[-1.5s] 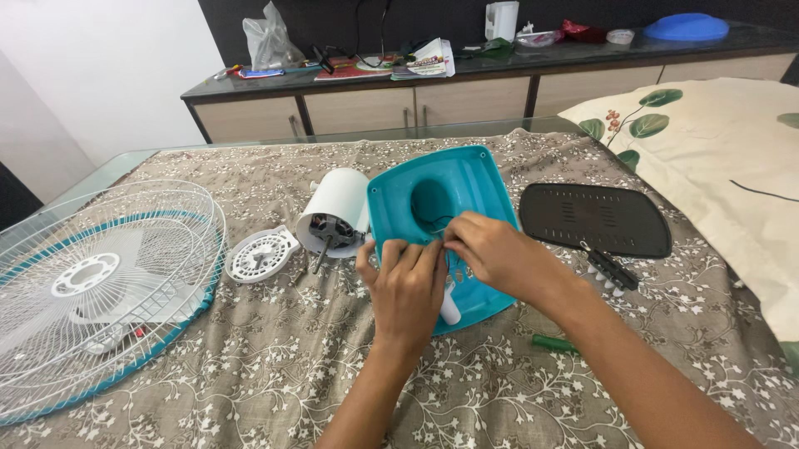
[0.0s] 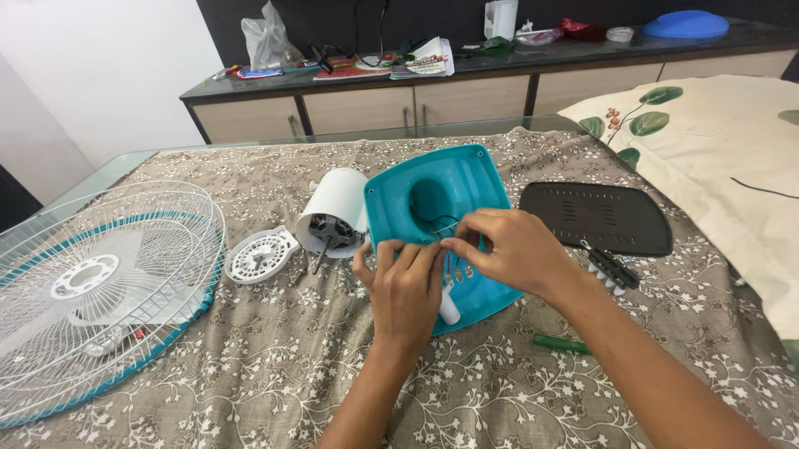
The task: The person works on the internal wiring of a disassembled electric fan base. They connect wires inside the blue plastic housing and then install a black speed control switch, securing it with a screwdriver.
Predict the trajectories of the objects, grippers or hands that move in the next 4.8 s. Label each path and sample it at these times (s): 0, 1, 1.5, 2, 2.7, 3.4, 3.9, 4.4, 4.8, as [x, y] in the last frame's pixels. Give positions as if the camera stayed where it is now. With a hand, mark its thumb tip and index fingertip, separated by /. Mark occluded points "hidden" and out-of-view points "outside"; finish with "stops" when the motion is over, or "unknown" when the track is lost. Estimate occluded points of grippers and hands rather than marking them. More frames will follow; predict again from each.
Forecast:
right hand: [449, 248]/[463, 243] [447, 251]/[454, 245] [462, 244]/[460, 236] [448, 250]/[451, 247] [457, 250]/[446, 229] [456, 242]/[455, 230] [451, 252]/[447, 239] stops

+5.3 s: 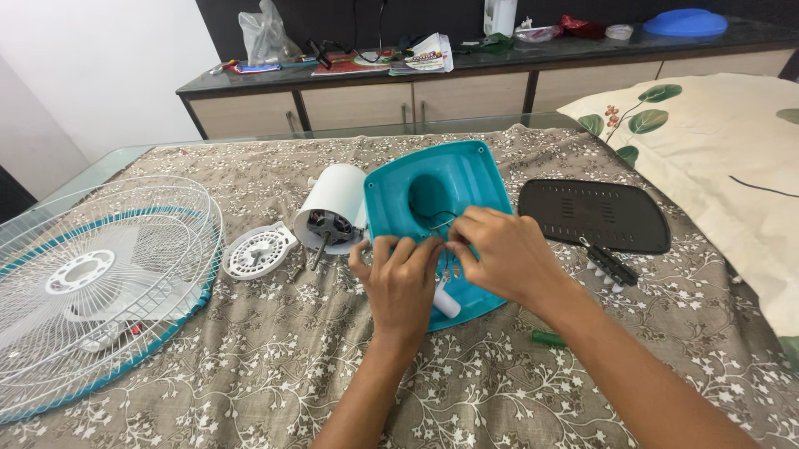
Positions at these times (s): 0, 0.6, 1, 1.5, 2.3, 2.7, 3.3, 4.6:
right hand: [454, 247]/[462, 241] [462, 247]/[469, 241] [454, 251]/[449, 242] [458, 244]/[466, 257] [458, 248]/[454, 237] [456, 248]/[461, 246] [473, 233]/[478, 247] [465, 246]/[464, 228]

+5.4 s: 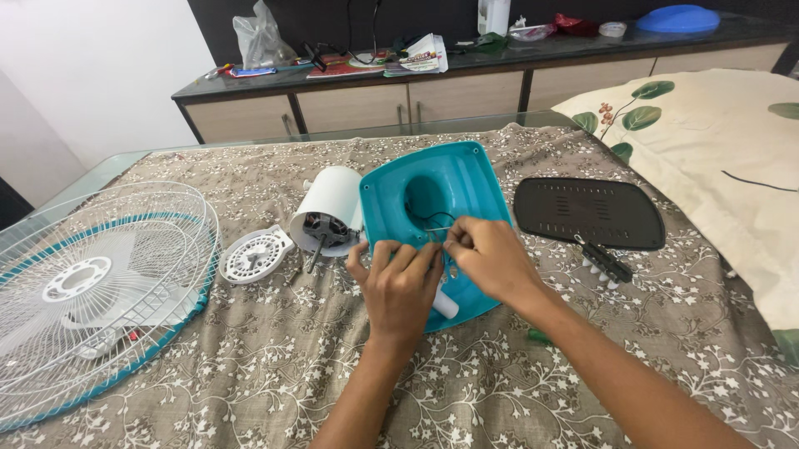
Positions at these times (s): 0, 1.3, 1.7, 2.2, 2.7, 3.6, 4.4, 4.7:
right hand: [447, 242]/[453, 245] [446, 255]/[435, 239] [450, 253]/[446, 248] [451, 250]/[462, 259] [452, 257]/[444, 240] [453, 250]/[456, 245] [455, 248]/[456, 255] [459, 250]/[456, 235]

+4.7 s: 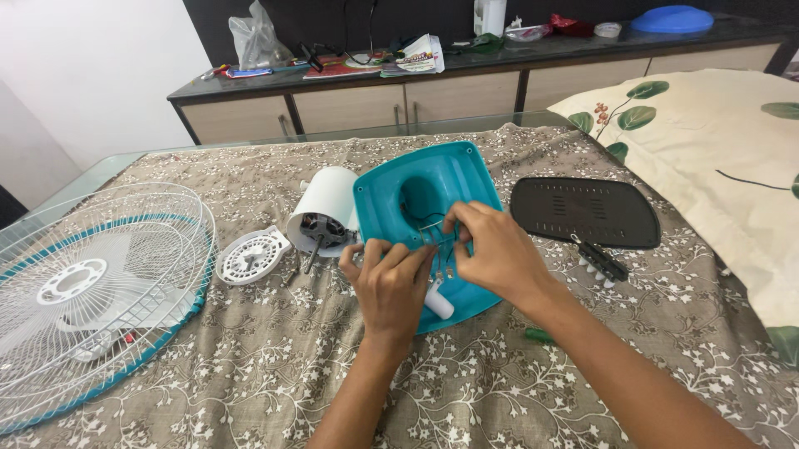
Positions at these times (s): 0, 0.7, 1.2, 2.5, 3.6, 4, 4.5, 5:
white cylindrical capacitor with leads: [438, 303] [437, 304] [438, 304] [433, 308] hidden hidden [407, 303] [414, 300]
left hand: [432, 253]/[430, 249] [431, 254]/[428, 251] [431, 255]/[428, 253] [403, 273]/[394, 267] [479, 288]/[480, 283] [488, 296]/[482, 290] [480, 315]/[492, 300] [490, 325]/[507, 310]
right hand: [454, 249]/[452, 234] [442, 251]/[448, 246] [451, 248]/[457, 255] [495, 290]/[500, 283] [503, 293]/[501, 268] [498, 297]/[500, 284] [506, 301]/[502, 300] [519, 305]/[530, 309]

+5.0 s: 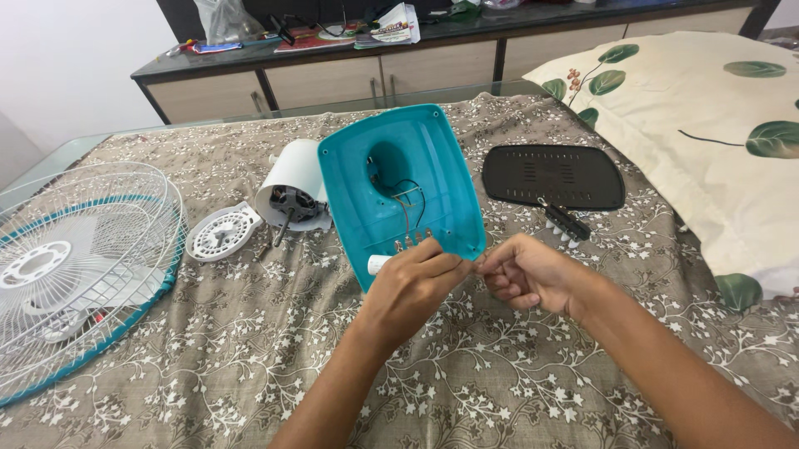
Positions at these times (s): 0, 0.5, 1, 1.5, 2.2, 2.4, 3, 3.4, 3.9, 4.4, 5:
white cylindrical capacitor with leads: [378, 264] [343, 267] [352, 273] [358, 266] [358, 264] [345, 270] [358, 271] [360, 265] [349, 271] [357, 274] [361, 271]
left hand: [451, 284]/[466, 268] [432, 256]/[432, 245] [443, 258]/[442, 247] [438, 267]/[450, 251] [437, 265]/[450, 255] [434, 253]/[437, 244] [449, 262]/[449, 253] [438, 269]/[452, 256] [446, 257]/[441, 247] [450, 264]/[450, 254] [442, 268]/[454, 256]
right hand: [484, 266]/[493, 270] [489, 260]/[512, 265] [460, 258]/[458, 238] [465, 261]/[468, 258] [473, 259]/[477, 266] [459, 268]/[466, 239] [466, 260]/[470, 255] [467, 258]/[469, 270] [468, 260]/[467, 237] [470, 262]/[471, 256] [474, 258]/[486, 268]

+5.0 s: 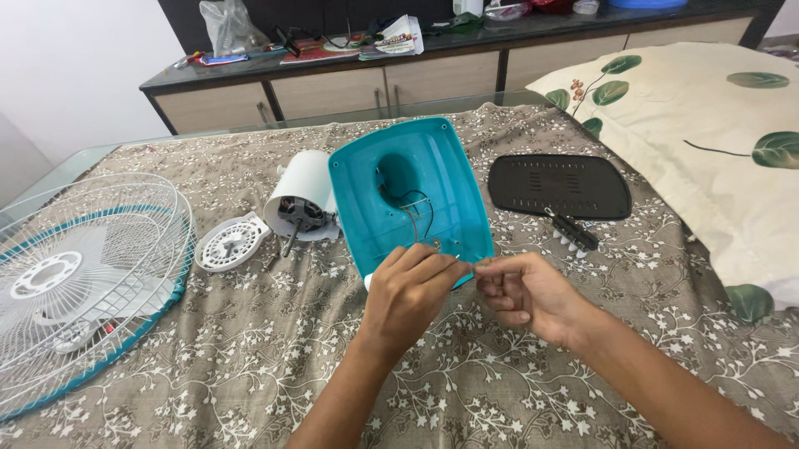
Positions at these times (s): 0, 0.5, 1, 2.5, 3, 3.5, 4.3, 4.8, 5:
white cylindrical capacitor with leads: [370, 282] [425, 320] hidden hidden hidden hidden hidden hidden hidden
left hand: [450, 279]/[462, 267] [452, 261]/[448, 251] [469, 272]/[467, 267] [447, 271]/[450, 264] [457, 278]/[457, 273] [452, 279]/[464, 273] [456, 274]/[454, 272] [451, 281]/[466, 272] [455, 281]/[469, 271]
right hand: [481, 268]/[493, 278] [469, 272]/[466, 243] [478, 269]/[476, 256] [466, 278]/[464, 255] [471, 268]/[475, 265] [477, 267]/[486, 286] [475, 272]/[477, 265] [479, 270]/[477, 279] [485, 265]/[484, 275]

